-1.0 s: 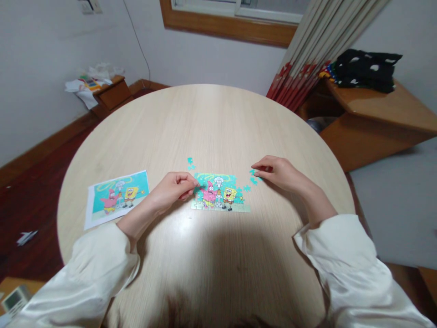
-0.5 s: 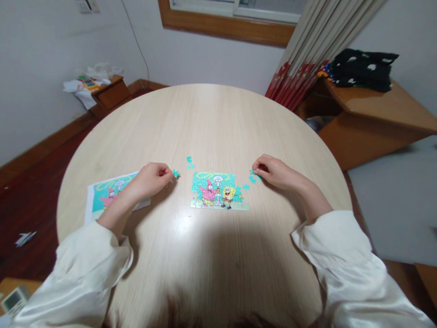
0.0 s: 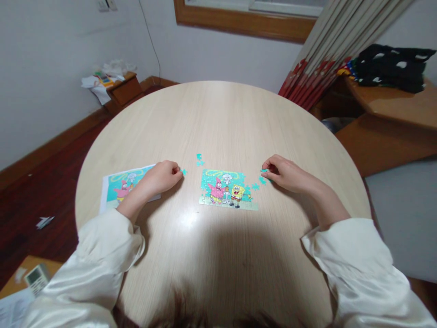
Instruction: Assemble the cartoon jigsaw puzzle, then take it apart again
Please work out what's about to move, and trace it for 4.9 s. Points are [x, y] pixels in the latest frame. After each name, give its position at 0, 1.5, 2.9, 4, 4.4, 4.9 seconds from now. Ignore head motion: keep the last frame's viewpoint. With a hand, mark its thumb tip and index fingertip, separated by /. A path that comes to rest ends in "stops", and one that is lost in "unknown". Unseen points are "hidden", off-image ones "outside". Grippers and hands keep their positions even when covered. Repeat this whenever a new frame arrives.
turquoise jigsaw piece: [264, 171] [207, 188] [207, 191] [205, 187] hidden hidden
left hand: [179, 174]/[178, 180] [204, 186]/[207, 187] [200, 192]/[204, 195] [204, 188]/[196, 190] [227, 206]/[230, 183] [227, 203]/[230, 187]
right hand: [261, 173]/[264, 172] [212, 183]/[208, 182] [213, 185]/[207, 187] [215, 179]/[212, 180] [252, 164]/[247, 164] [261, 165]/[256, 166]

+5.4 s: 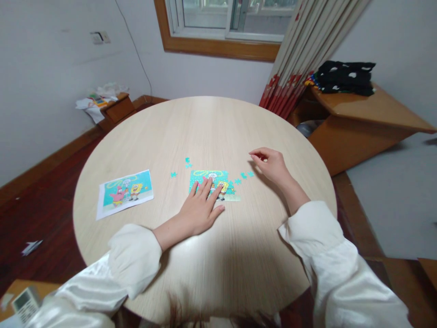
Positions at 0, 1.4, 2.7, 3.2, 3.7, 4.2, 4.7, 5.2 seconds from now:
partly assembled cartoon jigsaw puzzle: [214, 186] [210, 185] [208, 187] [208, 187] [208, 187] [208, 186] [210, 186] [201, 170]
left hand: [224, 206]/[221, 186] [223, 214]/[211, 187] [219, 212]/[217, 189] [221, 214]/[221, 193] [221, 214]/[221, 192] [222, 207]/[220, 186] [219, 189]/[215, 173] [207, 172]/[205, 159]
right hand: [252, 156]/[248, 157] [249, 191]/[241, 179] [247, 185]/[235, 174] [184, 182]/[178, 171] [184, 172]/[181, 164] [225, 168]/[219, 159] [228, 169]/[223, 158] [229, 168]/[224, 159]

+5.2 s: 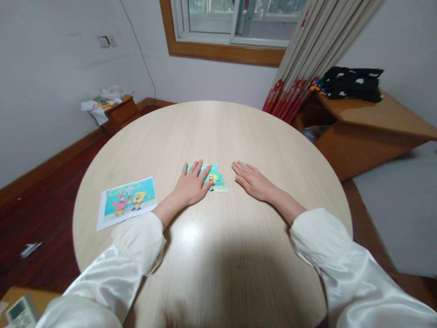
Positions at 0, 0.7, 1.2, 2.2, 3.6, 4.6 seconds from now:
turquoise jigsaw piece: hidden [241, 163] [241, 163] hidden [232, 180] [225, 180]
left hand: [212, 180]/[209, 166] [235, 219]/[226, 195] stops
right hand: [235, 177]/[229, 167] [248, 166]/[241, 166] [256, 165]/[244, 162] [234, 159]/[236, 162] [231, 176]/[229, 179] [223, 177]/[226, 180]

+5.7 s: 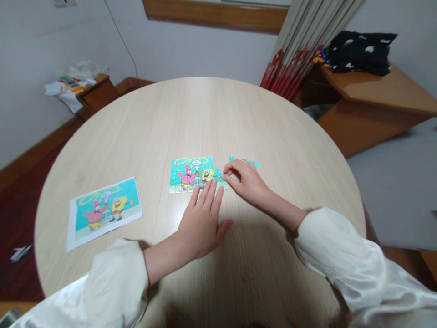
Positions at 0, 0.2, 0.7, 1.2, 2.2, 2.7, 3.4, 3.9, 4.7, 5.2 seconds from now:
right hand: [223, 176]/[225, 177] [223, 175]/[227, 177] [235, 162]/[236, 165] [233, 160]/[231, 157] [235, 156]/[233, 163] [231, 162]/[229, 155] [255, 148]/[250, 148] [254, 157]/[247, 161] [247, 167]/[245, 168] [247, 155]/[247, 161]

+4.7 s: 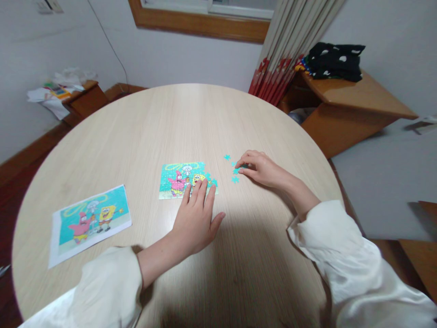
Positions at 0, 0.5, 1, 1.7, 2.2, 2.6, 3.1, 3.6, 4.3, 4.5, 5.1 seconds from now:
right hand: [236, 170]/[235, 171] [236, 159]/[236, 164] [237, 161]/[237, 165] [232, 165]/[232, 166] [235, 163]/[229, 161] [236, 159]/[235, 160] [238, 156]/[241, 158] [243, 153]/[241, 158] [242, 170]/[243, 168] [244, 167]/[242, 168] [243, 165]/[240, 167]

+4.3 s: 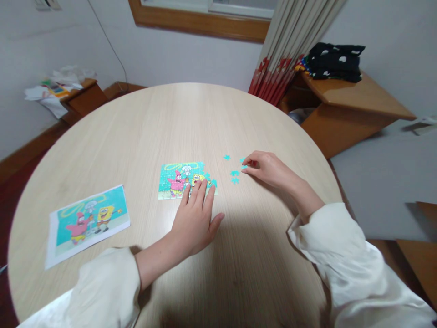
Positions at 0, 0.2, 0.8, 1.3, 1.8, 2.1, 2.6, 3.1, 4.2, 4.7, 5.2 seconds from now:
turquoise jigsaw piece: [227, 158] [227, 158] [227, 158] [227, 158] [227, 158] [227, 159] [227, 160] [219, 166] [210, 177] stops
right hand: [242, 170]/[243, 168] [244, 168]/[242, 169] [243, 165]/[240, 167] [241, 167]/[238, 170] [226, 159]/[227, 157] [224, 159]/[221, 161] [223, 161]/[226, 160] [218, 167]/[215, 168] [214, 179]/[208, 181] [221, 176]/[212, 182] [239, 162]/[229, 165]

